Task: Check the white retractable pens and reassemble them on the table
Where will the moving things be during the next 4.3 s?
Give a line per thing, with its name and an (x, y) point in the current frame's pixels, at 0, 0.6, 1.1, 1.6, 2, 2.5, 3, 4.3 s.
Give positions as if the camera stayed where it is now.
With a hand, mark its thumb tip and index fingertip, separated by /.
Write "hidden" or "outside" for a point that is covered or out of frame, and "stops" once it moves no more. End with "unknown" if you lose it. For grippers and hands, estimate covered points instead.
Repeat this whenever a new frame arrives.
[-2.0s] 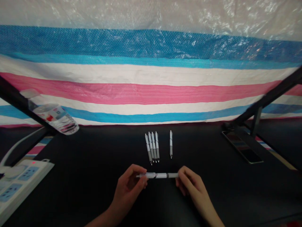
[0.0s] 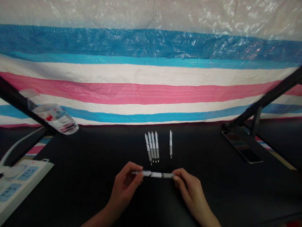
white retractable pen with gray grip: (156, 175) (155, 175) (154, 175) (156, 177) (150, 173) (145, 177) (144, 173) (146, 149)
left hand: (144, 175)/(143, 172) (141, 172)/(142, 171) (140, 171)/(141, 171) (141, 175)/(144, 173) (144, 168)/(146, 165) (145, 166)/(142, 154) (143, 162)/(137, 148) (145, 153)/(143, 141)
right hand: (173, 176)/(172, 181) (174, 177)/(171, 188) (171, 178)/(168, 180) (173, 173)/(178, 194) (163, 181)/(161, 195) (157, 180)/(153, 179) (155, 180)/(151, 180) (167, 166)/(160, 163)

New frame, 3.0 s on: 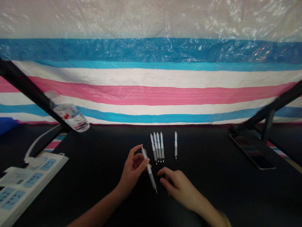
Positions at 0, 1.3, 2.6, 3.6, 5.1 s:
white retractable pen with gray grip: (150, 170) (152, 148) stops
white retractable pen with gray grip: (176, 146) (176, 146) (162, 174) (159, 172) (154, 167)
left hand: (149, 160)/(143, 147) (151, 153)/(149, 140) (153, 176)/(151, 176) (148, 170)/(147, 173) (139, 164)/(138, 168)
right hand: (161, 179)/(156, 179) (172, 166)/(165, 163) (175, 169)/(171, 176) (174, 172)/(173, 180) (184, 167)/(185, 173)

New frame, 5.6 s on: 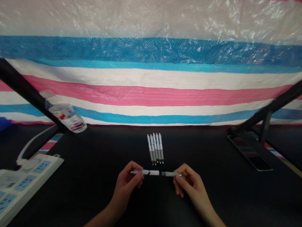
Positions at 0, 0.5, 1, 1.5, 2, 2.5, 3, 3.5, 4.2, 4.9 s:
white retractable pen with gray grip: (156, 173) (155, 178) (154, 175) (153, 177) (155, 177) (151, 173) (146, 176) (145, 175) (145, 175) (147, 149)
left hand: (142, 171)/(141, 174) (145, 175)/(145, 177) (143, 173)/(142, 176) (144, 172)/(143, 175) (146, 174)/(145, 174) (146, 169)/(146, 166) (144, 165)/(140, 152) (145, 164)/(140, 151) (144, 164)/(139, 152) (146, 144)/(144, 132)
right hand: (176, 175)/(175, 178) (174, 177)/(174, 194) (171, 178)/(169, 172) (170, 179)/(169, 189) (171, 176)/(174, 197) (166, 181)/(162, 196) (166, 180)/(161, 192) (164, 183)/(161, 194) (164, 183)/(161, 194) (165, 180)/(162, 190)

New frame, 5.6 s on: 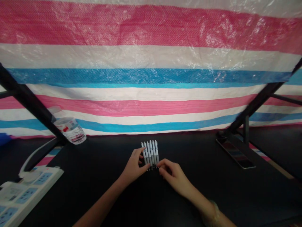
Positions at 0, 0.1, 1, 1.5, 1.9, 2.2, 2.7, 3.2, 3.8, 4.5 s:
white retractable pen with gray grip: (147, 155) (147, 155) (147, 154) (147, 153) (148, 153) (153, 152) (155, 152) (155, 152) (157, 150) (157, 150)
white retractable pen with gray grip: (144, 156) (144, 156) (145, 154) (145, 154) (146, 154) (151, 153) (151, 154) (147, 159) (146, 151) (150, 160)
white retractable pen with gray grip: (150, 154) (150, 154) (150, 154) (150, 153) (151, 153) (155, 152) (157, 152) (157, 152) (160, 150) (159, 150)
white retractable pen with gray grip: (152, 154) (152, 154) (152, 153) (152, 152) (153, 152) (157, 151) (159, 152) (159, 151) (162, 149) (161, 150)
white retractable pen with gray grip: (154, 154) (154, 154) (155, 153) (155, 152) (156, 153) (160, 151) (162, 152) stops
white retractable pen with gray grip: (157, 153) (157, 154) (158, 153) (157, 153) (158, 153) (162, 151) (164, 151) stops
left hand: (147, 164)/(147, 148) (149, 166)/(149, 148) (150, 171)/(155, 156) (152, 168)/(156, 156) (151, 170)/(154, 156) (150, 168)/(156, 157) (148, 164)/(156, 155) (146, 163)/(152, 165) (146, 160)/(152, 159) (150, 157)/(152, 150)
right hand: (158, 168)/(156, 169) (158, 160)/(156, 159) (160, 163)/(154, 156) (160, 165)/(153, 156) (162, 163)/(154, 155) (166, 156)/(161, 152) (171, 154)/(166, 151) (159, 167)/(153, 155) (161, 156)/(158, 151) (152, 169)/(147, 179)

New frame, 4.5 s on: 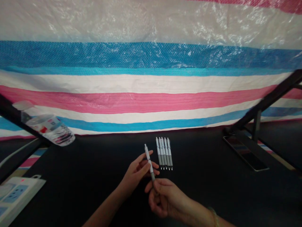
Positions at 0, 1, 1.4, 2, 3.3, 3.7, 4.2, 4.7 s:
white retractable pen with gray grip: (151, 165) (151, 170) (149, 169) (150, 169) (142, 164) (144, 166) (148, 171) (149, 170)
left hand: (151, 162)/(152, 152) (153, 164)/(153, 163) (151, 162)/(153, 161) (151, 161)/(153, 161) (138, 152)/(138, 153) (142, 155)/(140, 157) (153, 167)/(150, 166) (151, 166)/(150, 165)
right hand: (154, 178)/(147, 190) (154, 177)/(149, 186) (152, 180)/(147, 185) (153, 180)/(147, 185) (149, 203)/(152, 196) (147, 204)/(151, 195) (149, 192)/(153, 191) (152, 182)/(153, 187)

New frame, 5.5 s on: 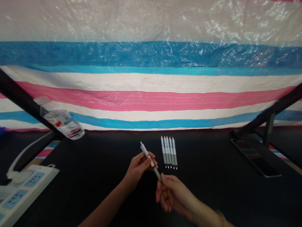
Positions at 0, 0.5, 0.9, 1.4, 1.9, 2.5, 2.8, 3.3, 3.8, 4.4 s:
left hand: (153, 158)/(154, 158) (153, 159)/(154, 158) (154, 159)/(155, 157) (154, 159)/(155, 157) (155, 160)/(156, 157) (155, 159)/(145, 142) (155, 159)/(145, 142) (158, 162)/(149, 144) stops
right hand: (160, 172)/(157, 188) (160, 172)/(156, 182) (159, 174)/(157, 183) (158, 177)/(159, 186) (158, 177)/(156, 189) (157, 182)/(150, 188) (158, 190)/(149, 188) (160, 196)/(150, 188) (161, 196)/(150, 190) (160, 198)/(151, 191)

